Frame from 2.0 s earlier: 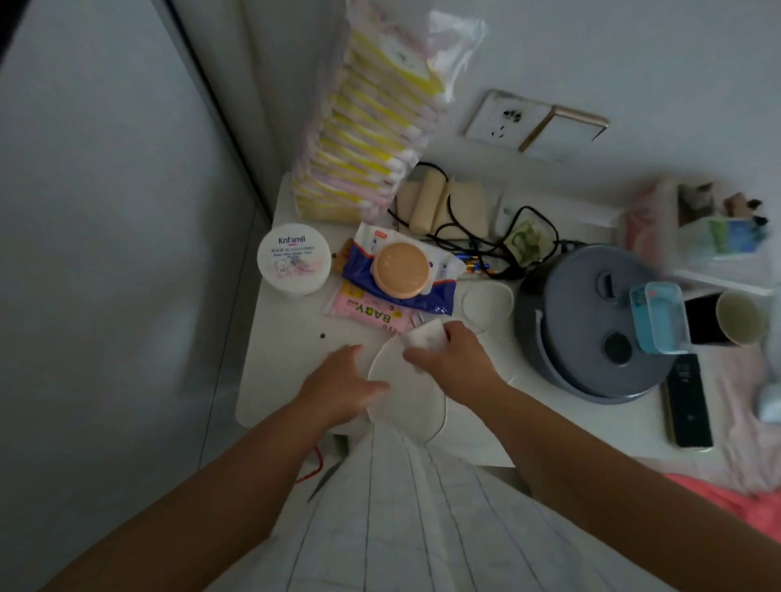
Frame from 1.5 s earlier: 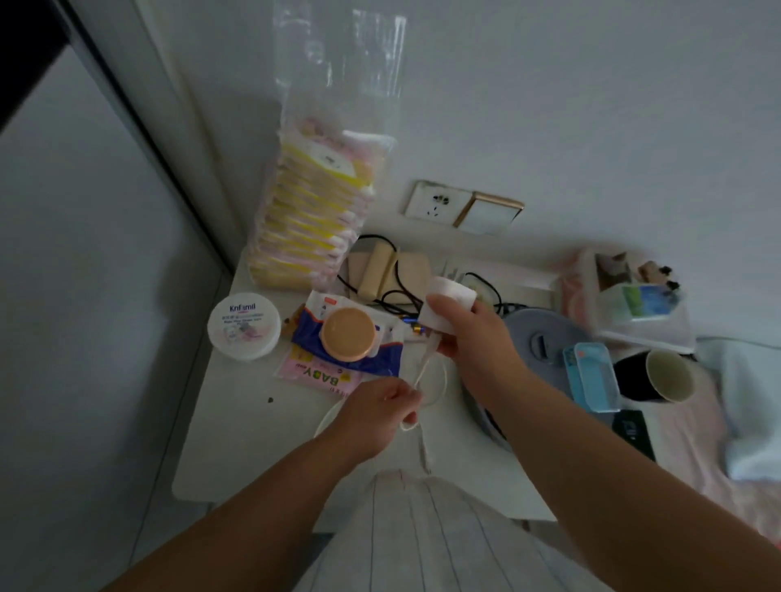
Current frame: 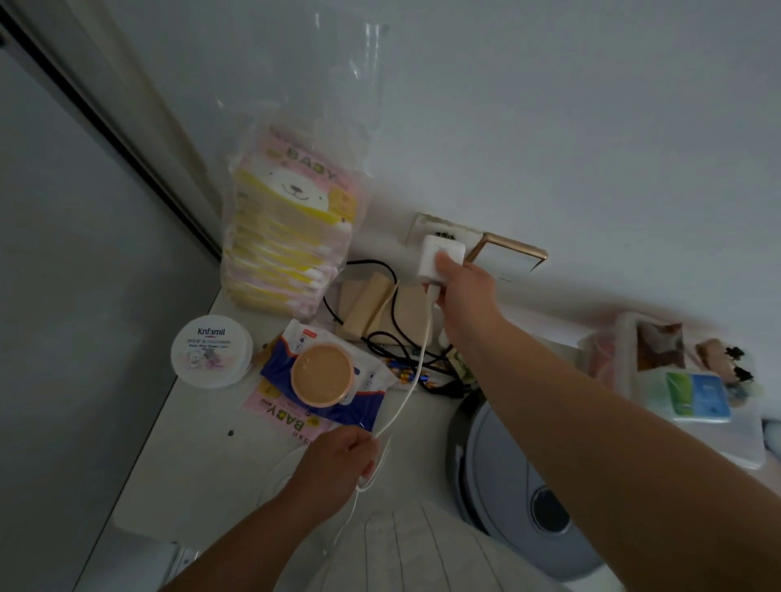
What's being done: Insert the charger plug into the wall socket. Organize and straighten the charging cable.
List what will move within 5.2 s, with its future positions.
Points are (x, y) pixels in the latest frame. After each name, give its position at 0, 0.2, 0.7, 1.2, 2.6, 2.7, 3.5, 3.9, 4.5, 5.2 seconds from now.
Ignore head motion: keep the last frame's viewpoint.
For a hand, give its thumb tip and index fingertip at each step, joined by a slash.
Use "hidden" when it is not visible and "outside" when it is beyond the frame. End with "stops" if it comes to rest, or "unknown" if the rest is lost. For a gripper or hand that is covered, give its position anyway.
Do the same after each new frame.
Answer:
white charging cable: (397, 415) (390, 424) (383, 419) (381, 420) outside outside outside outside outside outside
left hand: (376, 435)/(373, 464) (376, 434)/(373, 460) (375, 426)/(373, 451) (374, 427)/(373, 453) (325, 580)/outside outside outside outside outside outside
right hand: (436, 255)/(432, 263) (437, 251)/(438, 266) (437, 242)/(441, 254) (436, 241)/(437, 254) outside (417, 591)/outside outside/(437, 535) outside outside outside

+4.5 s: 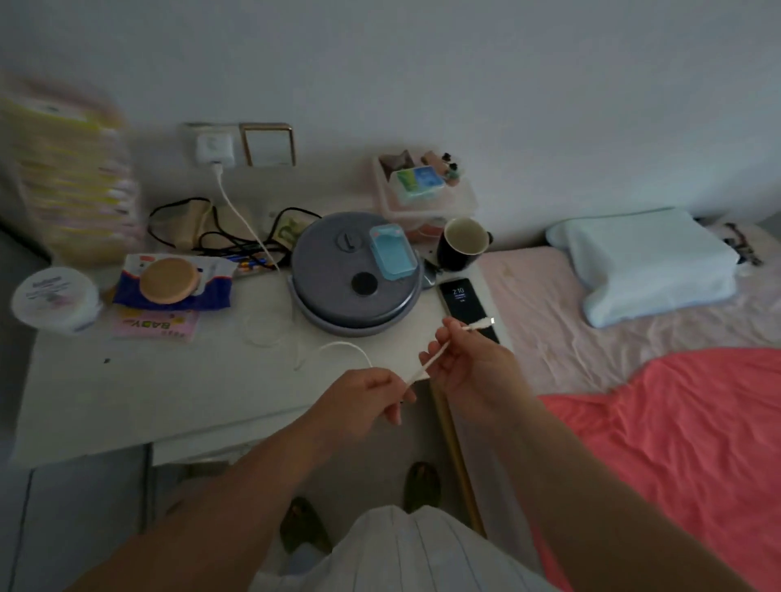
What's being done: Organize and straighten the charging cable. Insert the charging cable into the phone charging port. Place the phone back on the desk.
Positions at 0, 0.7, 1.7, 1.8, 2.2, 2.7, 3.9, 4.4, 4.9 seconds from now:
white charging cable: (320, 347) (418, 333) (403, 348) (410, 346) (435, 317) (469, 308) (455, 314) (452, 319) (508, 412)
black smartphone: (467, 310) (467, 310) (469, 326) (472, 329) (501, 285) (512, 217) (518, 224) (507, 258) (485, 316)
left hand: (402, 378)/(416, 402) (515, 369)/(520, 376) (458, 328)/(473, 334) (462, 328)/(473, 334) (506, 270)/(521, 274) (509, 205)/(552, 194) (520, 214)/(566, 212) (502, 251)/(540, 243) (474, 313)/(479, 314)
right hand: (447, 325)/(439, 319) (549, 317)/(541, 322) (505, 318)/(498, 322) (510, 320)/(502, 324) (553, 296)/(540, 298) (599, 258)/(591, 274) (566, 281)/(572, 295) (562, 272)/(544, 262) (512, 322)/(503, 308)

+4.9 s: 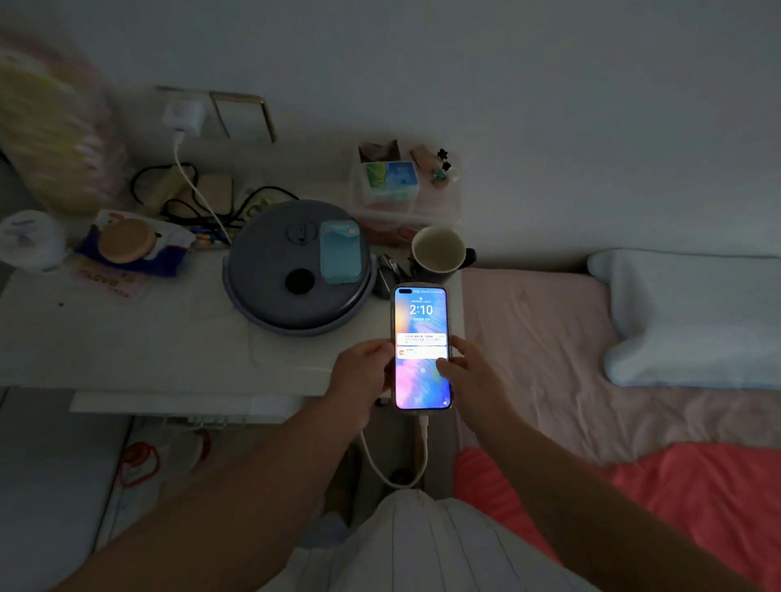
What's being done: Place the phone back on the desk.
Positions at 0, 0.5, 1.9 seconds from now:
white charging cable: (378, 474) (379, 447) (279, 385)

